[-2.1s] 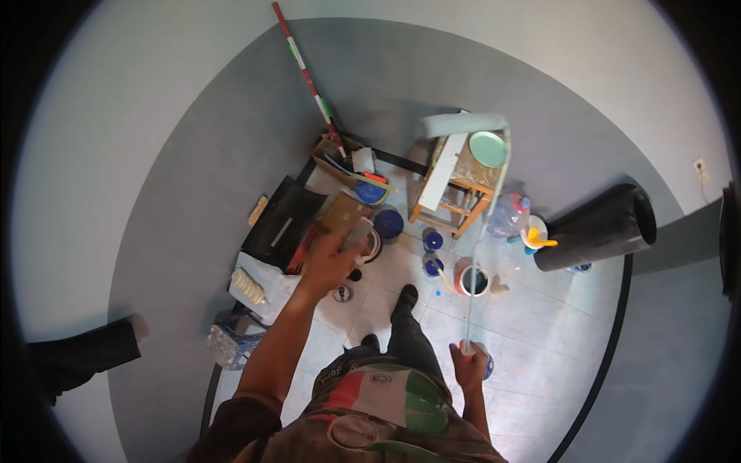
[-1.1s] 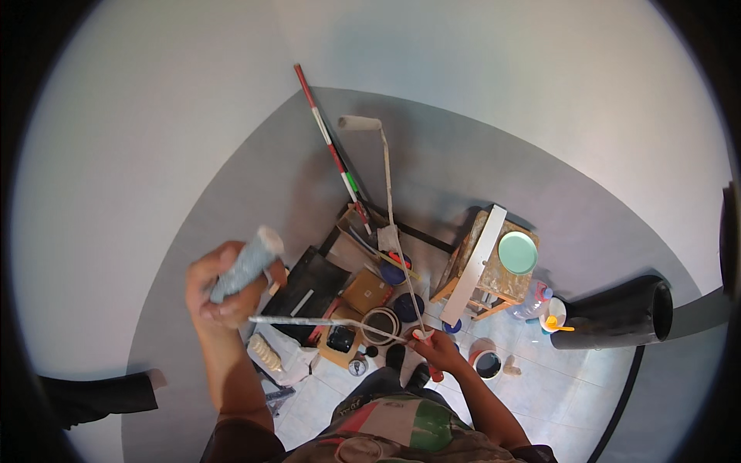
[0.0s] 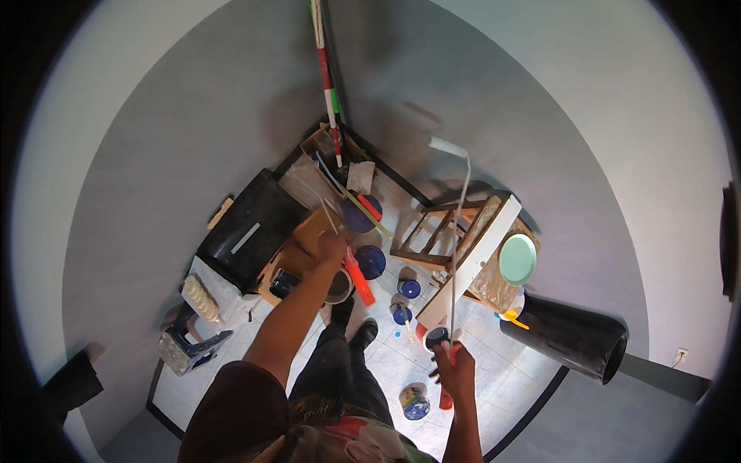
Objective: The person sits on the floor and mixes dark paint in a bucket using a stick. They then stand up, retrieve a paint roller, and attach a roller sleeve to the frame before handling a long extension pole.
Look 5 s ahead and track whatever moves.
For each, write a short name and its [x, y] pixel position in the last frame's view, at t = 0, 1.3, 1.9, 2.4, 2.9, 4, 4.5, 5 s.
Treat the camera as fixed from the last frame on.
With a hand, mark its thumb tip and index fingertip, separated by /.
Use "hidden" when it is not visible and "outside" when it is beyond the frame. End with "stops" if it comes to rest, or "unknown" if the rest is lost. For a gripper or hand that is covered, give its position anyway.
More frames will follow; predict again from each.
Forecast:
long paint roller with pale sleeve and orange handle: [456, 249] [424, 262] [414, 256] [427, 251] [428, 257] [493, 337] outside outside
paint roller with blue-grey sleeve and orange handle: [333, 229] [330, 199] [344, 208] [348, 222] [354, 210] [354, 210] hidden hidden
red and white striped extension pole: [325, 72] [325, 72] [325, 72] [325, 72] [325, 72] outside [383, 453] outside
left hand: [346, 231]/[348, 236] [332, 194]/[328, 194] [359, 191]/[358, 192] [371, 216]/[355, 210] [337, 91]/[307, 86] outside unknown
right hand: [435, 349]/[438, 352] [421, 357]/[423, 364] [414, 349]/[408, 356] [417, 343]/[412, 357] [419, 346]/[414, 357] [423, 430]/[420, 431] outside outside

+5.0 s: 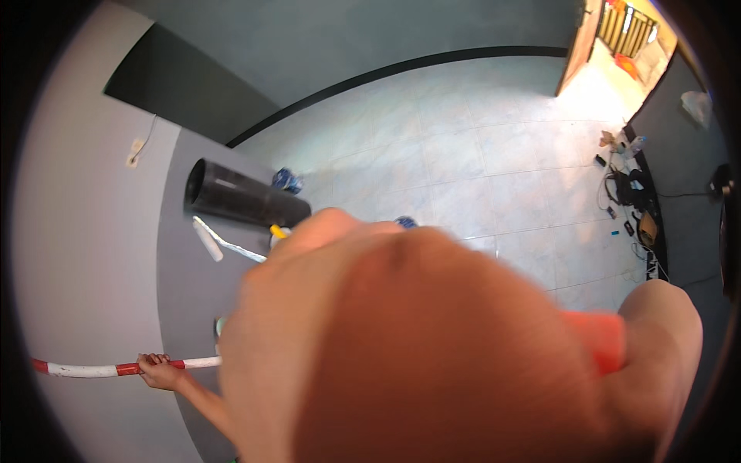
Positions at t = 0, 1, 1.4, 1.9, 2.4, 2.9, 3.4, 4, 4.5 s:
long paint roller with pale sleeve and orange handle: [252, 256] [536, 58] [613, 35] [635, 36] [651, 80] [625, 74] [621, 82] [633, 120] [638, 162]
red and white striped extension pole: [145, 367] outside outside [596, 13] [599, 36] [577, 70] [552, 159] [582, 200] [573, 190]
left hand: [138, 363]/[147, 357] outside outside [610, 9]/[605, 3] [609, 23]/[606, 30] [596, 61]/[583, 58] [569, 151]/[560, 146] [595, 194]/[591, 193] [590, 180]/[582, 184]
right hand: [360, 356]/[325, 328] [593, 171]/[596, 164] [602, 80]/[586, 50] [618, 13]/[617, 13] [631, 36]/[615, 21] [615, 45]/[610, 41] [612, 52]/[612, 72] [634, 60]/[645, 93] [622, 71]/[632, 94]

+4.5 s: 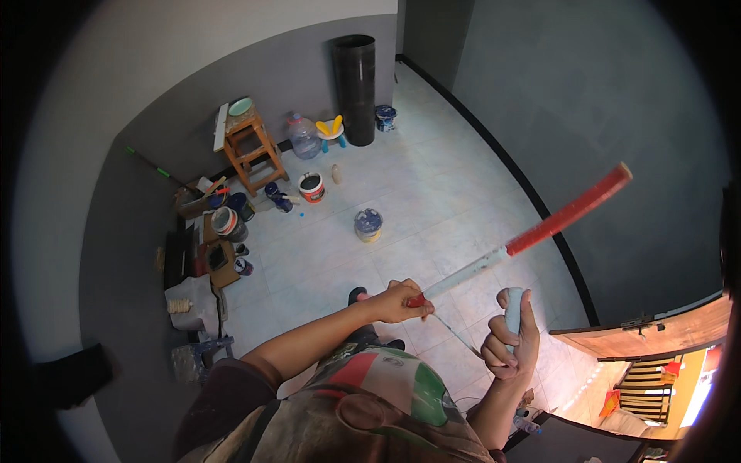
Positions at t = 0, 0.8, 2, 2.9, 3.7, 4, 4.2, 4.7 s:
long paint roller with pale sleeve and orange handle: [443, 324] [377, 338] [428, 349] [420, 364] [425, 362] [421, 364] stops
red and white striped extension pole: [417, 300] [361, 334] [352, 336] [349, 333] [352, 326] stops
left hand: [430, 312]/[427, 310] [372, 342]/[361, 343] [360, 348]/[340, 352] [356, 343]/[349, 350] [359, 338]/[353, 343] stops
right hand: [533, 291]/[508, 300] [456, 324]/[453, 327] [441, 335]/[441, 321] [458, 343]/[441, 328] [453, 328]/[453, 323] [453, 338]/[452, 335] [460, 335]/[449, 337] [455, 348]/[450, 353]

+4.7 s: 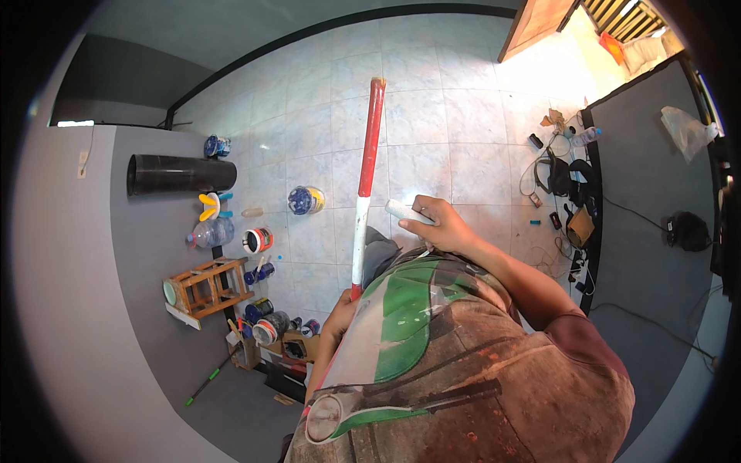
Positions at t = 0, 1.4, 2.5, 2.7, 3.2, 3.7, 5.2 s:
long paint roller with pale sleeve and orange handle: [419, 257] [420, 252] [414, 267] [413, 261] [410, 259] [414, 255] [383, 248]
red and white striped extension pole: [357, 293] [353, 293] [358, 301] [356, 296] [354, 294] [354, 291] [332, 291]
left hand: [368, 294]/[370, 298] [365, 298]/[366, 299] [370, 304]/[374, 306] [366, 301]/[368, 301] [367, 297]/[372, 301] [366, 295]/[371, 298] [342, 290]/[348, 297]
right hand: [405, 223]/[413, 227] [393, 209]/[387, 209] [407, 229]/[412, 235] [404, 217]/[403, 227] [389, 211]/[399, 229] [387, 208]/[396, 224] [375, 212]/[380, 217]

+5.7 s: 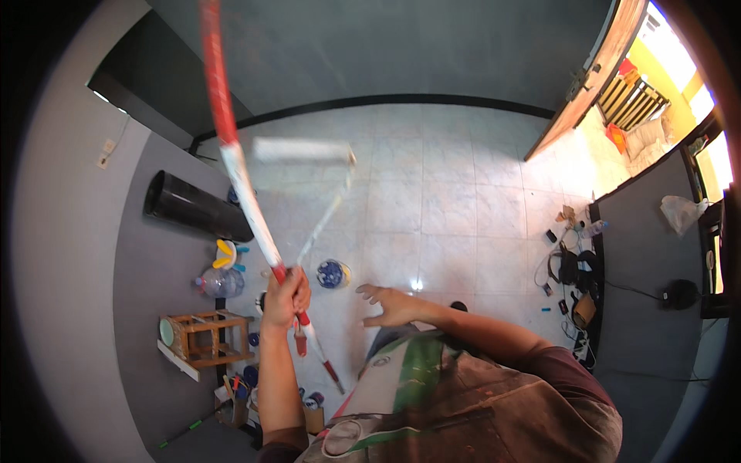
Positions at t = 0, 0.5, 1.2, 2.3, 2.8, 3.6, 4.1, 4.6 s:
long paint roller with pale sleeve and orange handle: [310, 241] [232, 130] [349, 95] [451, 225] [449, 279] [448, 278] [429, 171] [338, 140]
red and white striped extension pole: [281, 275] [266, 178] [248, 195] [304, 249] [327, 244] [320, 256] [274, 298] [186, 244]
left hand: [297, 265]/[299, 289] [225, 138]/[248, 174] [216, 145]/[248, 135] [281, 211]/[292, 219] [315, 233]/[333, 241] [303, 248]/[329, 259] [269, 281]/[292, 291] [194, 210]/[189, 206]
right hand: [363, 319]/[363, 290] [374, 288]/[366, 271] [418, 226]/[427, 219] [450, 251]/[446, 264] [453, 303]/[450, 324] [453, 299]/[456, 317] [450, 240]/[454, 244] [401, 251]/[412, 255]

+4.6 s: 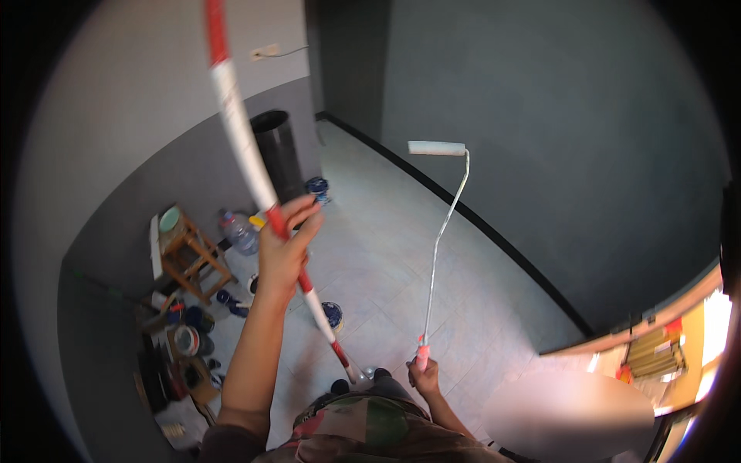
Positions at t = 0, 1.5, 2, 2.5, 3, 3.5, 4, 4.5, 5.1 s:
long paint roller with pale sleeve and orange handle: [437, 245] [203, 409] [150, 451] [148, 378] [288, 385] [433, 432] [521, 375] [478, 328] [457, 329]
red and white striped extension pole: [281, 231] [169, 457] [150, 457] [150, 382] [281, 385] [430, 429] [519, 374] [478, 330] [458, 330]
left hand: [317, 219]/[309, 204] [144, 460]/[147, 424] [135, 456]/[153, 456] [127, 375]/[140, 365] [205, 364]/[212, 360] outside [510, 364]/[505, 365] [463, 379]/[458, 378] [485, 375]/[479, 379]
right hand: [408, 362]/[413, 372] [253, 404]/[256, 402] [210, 440]/[190, 422] [176, 391]/[180, 379] [278, 396]/[297, 394] [422, 445]/[429, 453] [515, 386]/[519, 393] [477, 334]/[484, 335] [464, 337]/[468, 337]

